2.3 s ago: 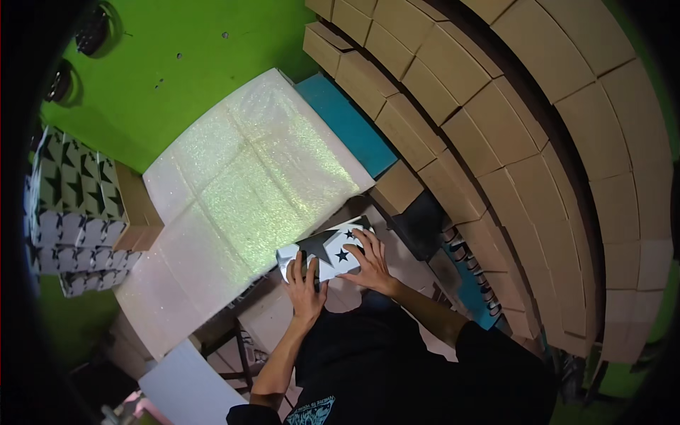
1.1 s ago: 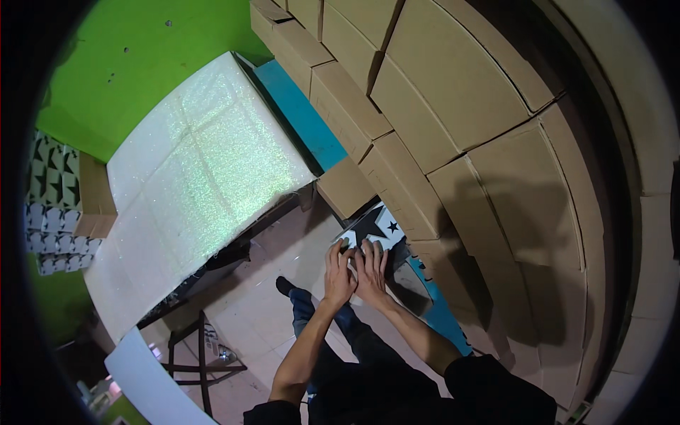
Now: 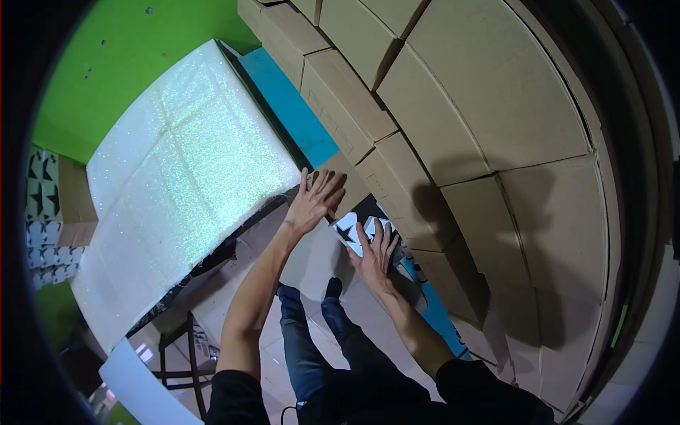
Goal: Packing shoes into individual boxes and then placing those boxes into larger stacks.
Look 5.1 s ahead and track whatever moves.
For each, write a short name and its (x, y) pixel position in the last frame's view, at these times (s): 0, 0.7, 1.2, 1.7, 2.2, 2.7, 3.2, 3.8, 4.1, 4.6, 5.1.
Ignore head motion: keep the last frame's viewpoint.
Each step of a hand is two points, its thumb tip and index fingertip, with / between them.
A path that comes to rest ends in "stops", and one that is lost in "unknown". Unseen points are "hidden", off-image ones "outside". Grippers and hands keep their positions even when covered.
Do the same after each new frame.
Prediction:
white shoebox with black stars: (365, 227) (363, 226) (364, 221) (364, 220) (353, 238) stops
white shoebox with black stars: hidden hidden hidden hidden hidden hidden hidden hidden hidden (46, 159) (151, 210)
left hand: (326, 204)/(340, 192) (318, 181)/(320, 171) (325, 213)/(342, 201) (323, 213)/(341, 200) (315, 270)/(319, 246) (245, 320)/(221, 304) unknown
right hand: (350, 250)/(359, 223) (349, 249)/(356, 223) (349, 239)/(359, 220) (349, 237)/(359, 218) (339, 269)/(350, 245) (259, 292)/(252, 268) unknown

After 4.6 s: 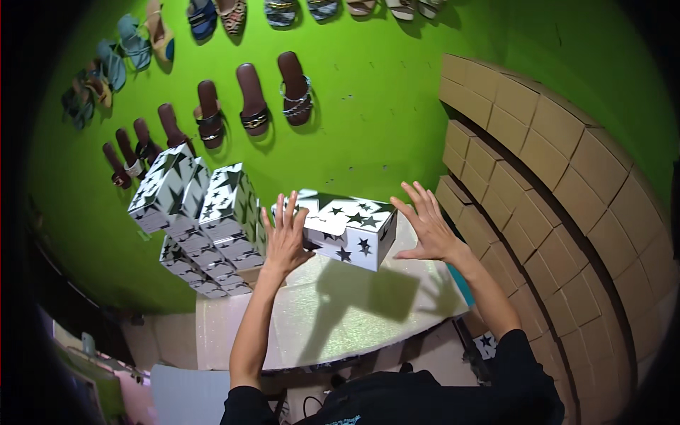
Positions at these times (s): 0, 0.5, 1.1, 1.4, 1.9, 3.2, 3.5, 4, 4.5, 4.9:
white shoebox with black stars: (342, 227) (392, 300) (400, 314) (402, 312) (400, 308) (397, 316) stops
left hand: (312, 254)/(306, 210) (390, 322)/(382, 292) (396, 342)/(391, 325) (395, 336)/(380, 317) (381, 322)/(372, 307) (372, 338)/(359, 337) (381, 348)/(357, 333) (392, 361)/(374, 343) (418, 399)/(406, 382) (468, 411)/(470, 394)
right hand: (396, 253)/(391, 204) (401, 299)/(403, 284) (415, 326)/(411, 319) (416, 315)/(413, 311) (394, 263)/(389, 250) (429, 318)/(438, 312) (428, 329)/(437, 306) (436, 339)/(446, 317) (452, 392)/(461, 374) (496, 398)/(503, 384)

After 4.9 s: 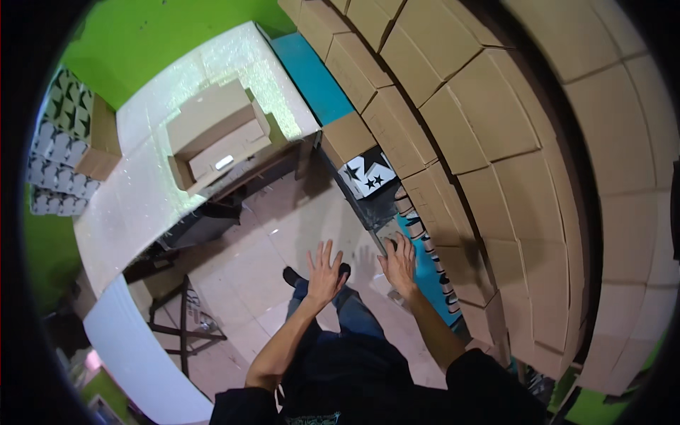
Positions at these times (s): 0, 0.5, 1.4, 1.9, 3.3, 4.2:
beige block-heel sandal: hidden (404, 207) (397, 213) (387, 225) (380, 245) (280, 275)
beige block-heel sandal: hidden (390, 194) (390, 194) (390, 194) (398, 197) (230, 244)
left hand: (345, 276)/(341, 251) (401, 224)/(398, 200) (391, 224)/(389, 200) (376, 238)/(373, 212) (402, 201)/(402, 186) (232, 273)/(216, 247)
right hand: (381, 258)/(387, 239) (403, 240)/(408, 216) (395, 249)/(398, 221) (395, 234)/(397, 212) (394, 249)/(395, 239) (310, 262)/(303, 252)

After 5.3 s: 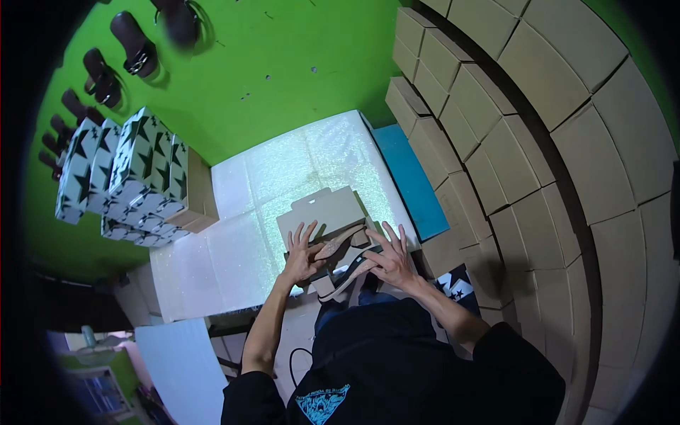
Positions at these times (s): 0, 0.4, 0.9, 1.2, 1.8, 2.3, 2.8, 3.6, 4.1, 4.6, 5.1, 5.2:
white shoebox with black stars: (329, 242) (329, 242) (329, 242) (329, 242) (329, 242) (329, 242) (329, 242) (337, 250) (337, 250) (339, 249) stops
beige block-heel sandal: (348, 275) (334, 269) (322, 258) (325, 259) (329, 261) (341, 256) stops
left hand: (323, 264)/(326, 246) (324, 256)/(324, 237) (319, 276)/(304, 248) (321, 278)/(308, 253) (316, 274)/(307, 256) (330, 253)/(335, 246) (312, 250)/(313, 236) (320, 272)/(298, 253) (320, 275)/(302, 257) (316, 253)/(295, 239) unknown
right hand: (370, 268)/(369, 257) (366, 262)/(362, 252) (350, 253)/(351, 242) (351, 258)/(353, 244) (350, 262)/(351, 248) (371, 259)/(373, 251) (368, 252)/(367, 244) (366, 252)/(374, 231) (368, 247)/(375, 228) (366, 241)/(374, 216) (319, 184)/(330, 189) (321, 190)/(334, 198)

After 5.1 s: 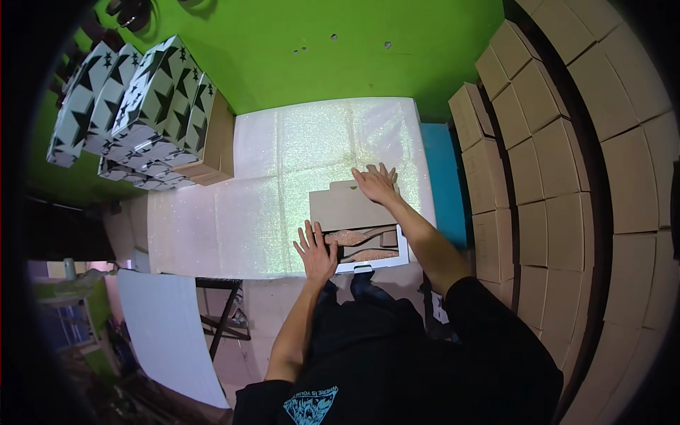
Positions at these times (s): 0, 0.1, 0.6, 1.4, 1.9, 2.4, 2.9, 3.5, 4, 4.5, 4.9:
right hand: (354, 169)/(362, 175) (355, 175)/(364, 186) (366, 255)/(370, 243) (366, 253)/(366, 245) (365, 265)/(365, 255) (367, 268)/(369, 259) (367, 266)/(369, 258) (366, 267)/(366, 257) (380, 266)/(368, 222) (376, 266)/(368, 222) (357, 265)/(362, 223)

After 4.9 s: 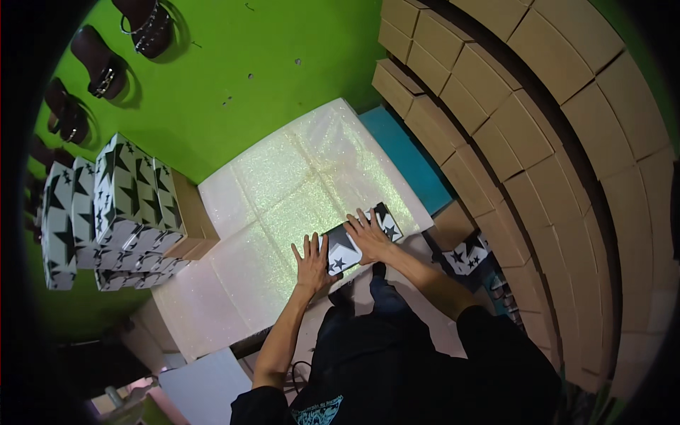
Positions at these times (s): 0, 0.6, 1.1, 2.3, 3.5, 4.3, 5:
white shoebox with black stars: (356, 240) (388, 288) (453, 316) (473, 281) (475, 275) (474, 273) (469, 272)
left hand: (338, 279)/(324, 236) (361, 321)/(360, 279) (434, 345)/(432, 315) (464, 298)/(458, 283) (459, 290)/(459, 274) (451, 284)/(455, 266) (444, 288)/(451, 268)
right hand: (364, 262)/(349, 224) (390, 310)/(382, 274) (453, 331)/(447, 306) (452, 313)/(462, 291) (466, 291)/(476, 274) (466, 288)/(475, 273) (461, 287)/(470, 271)

